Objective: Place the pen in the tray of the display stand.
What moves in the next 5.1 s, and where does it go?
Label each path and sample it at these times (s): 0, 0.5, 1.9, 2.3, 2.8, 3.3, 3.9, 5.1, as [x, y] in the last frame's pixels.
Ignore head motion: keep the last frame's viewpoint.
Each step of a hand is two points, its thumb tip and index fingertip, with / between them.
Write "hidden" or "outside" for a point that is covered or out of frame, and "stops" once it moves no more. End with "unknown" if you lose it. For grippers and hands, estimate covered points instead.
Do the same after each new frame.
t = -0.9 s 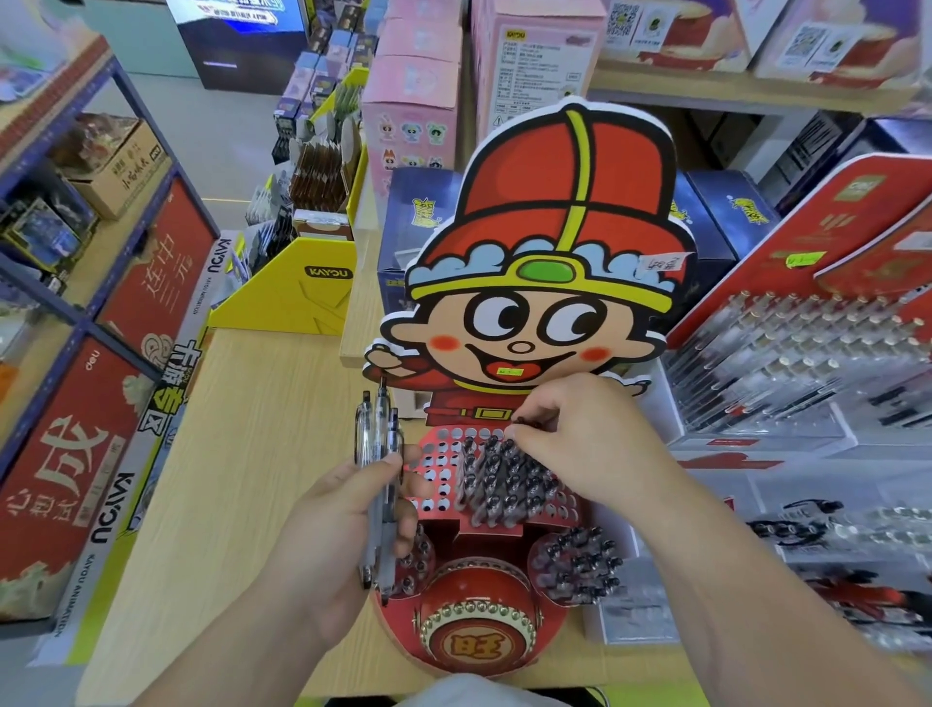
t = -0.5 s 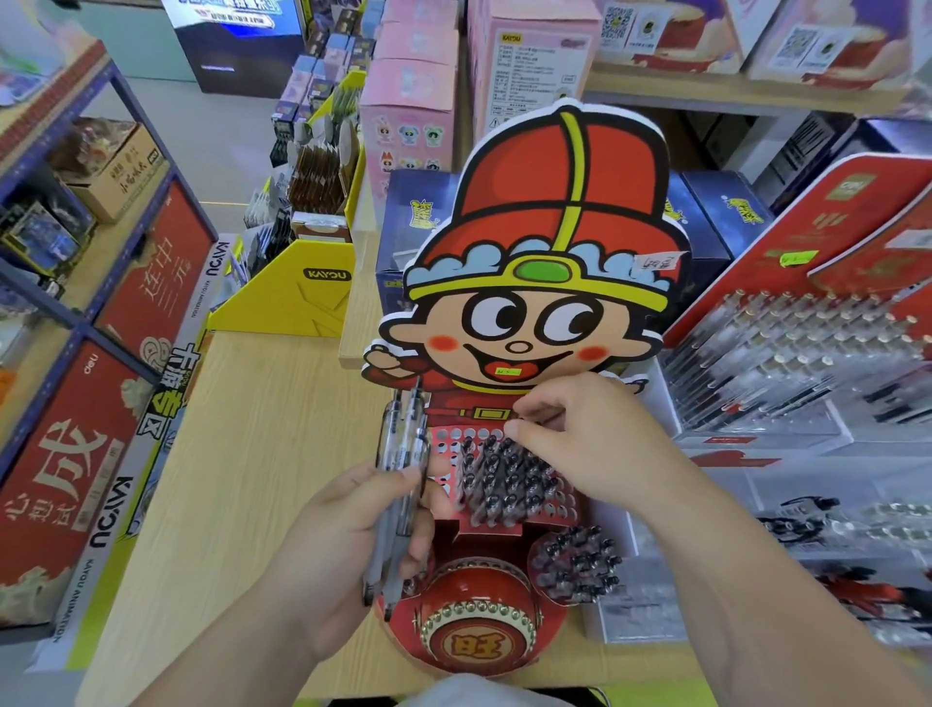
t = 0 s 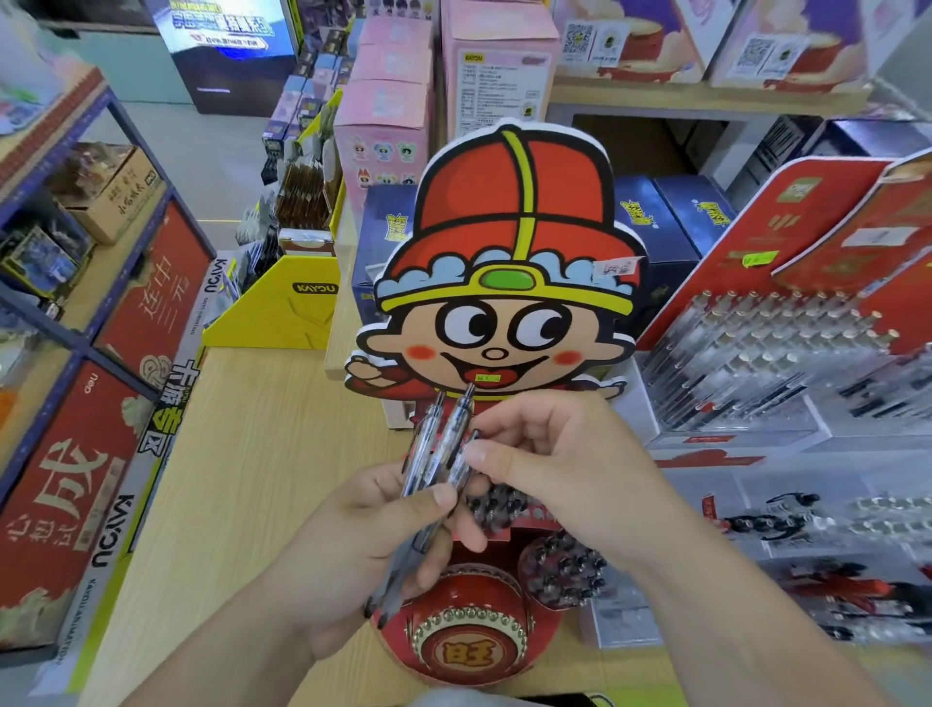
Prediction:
clear gel pen with grey grip: [440, 503] [462, 496] [468, 445] [471, 451] [473, 452] hidden hidden hidden
clear gel pen with grey grip: [433, 466] [435, 463] [359, 487] [353, 484] [360, 491] [447, 477] [500, 410] [471, 448]
clear gel pen with grey grip: [411, 481] [411, 477] [345, 490] [341, 489] [347, 491] [416, 489] [370, 492] [364, 490]
left hand: [456, 485]/[480, 490] [454, 478]/[475, 481] [372, 458]/[406, 480] [366, 457]/[405, 475] [374, 467]/[414, 476] [451, 483]/[466, 495] [385, 443]/[421, 470] [372, 443]/[412, 467]
right hand: [469, 449]/[468, 438] [496, 436]/[500, 430] [476, 409]/[477, 410] [465, 424]/[468, 420] [465, 424]/[467, 423] [468, 439]/[467, 447] [540, 363]/[536, 334] [464, 426]/[459, 417]

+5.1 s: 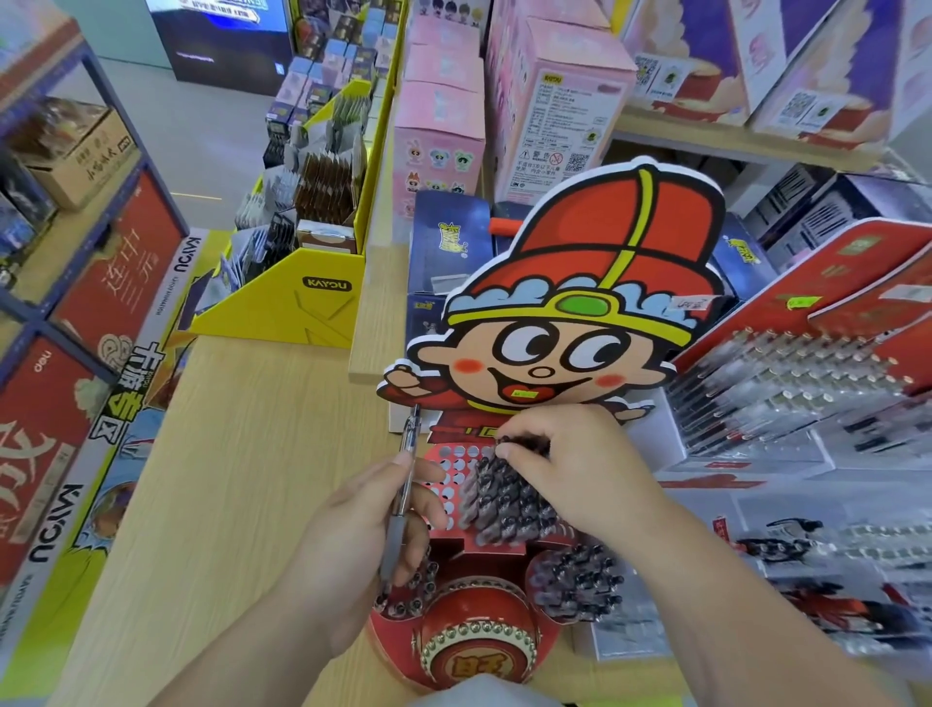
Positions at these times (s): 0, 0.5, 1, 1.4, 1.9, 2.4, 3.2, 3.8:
clear gel pen with grey grip: [399, 503] [417, 505] [530, 430] [513, 425] [473, 444] [467, 464] [472, 475] hidden
left hand: [410, 455]/[446, 481] [415, 458]/[465, 486] [521, 436]/[545, 458] [456, 477]/[464, 468] [446, 509]/[431, 474] [446, 511]/[430, 478] [444, 510]/[428, 477] [436, 475]/[417, 455]
right hand: [497, 441]/[490, 431] [527, 422]/[508, 401] [548, 407]/[543, 402] [531, 407]/[534, 392] [480, 421]/[477, 411] [468, 438]/[470, 434] [472, 435]/[469, 432] [509, 438]/[502, 448]

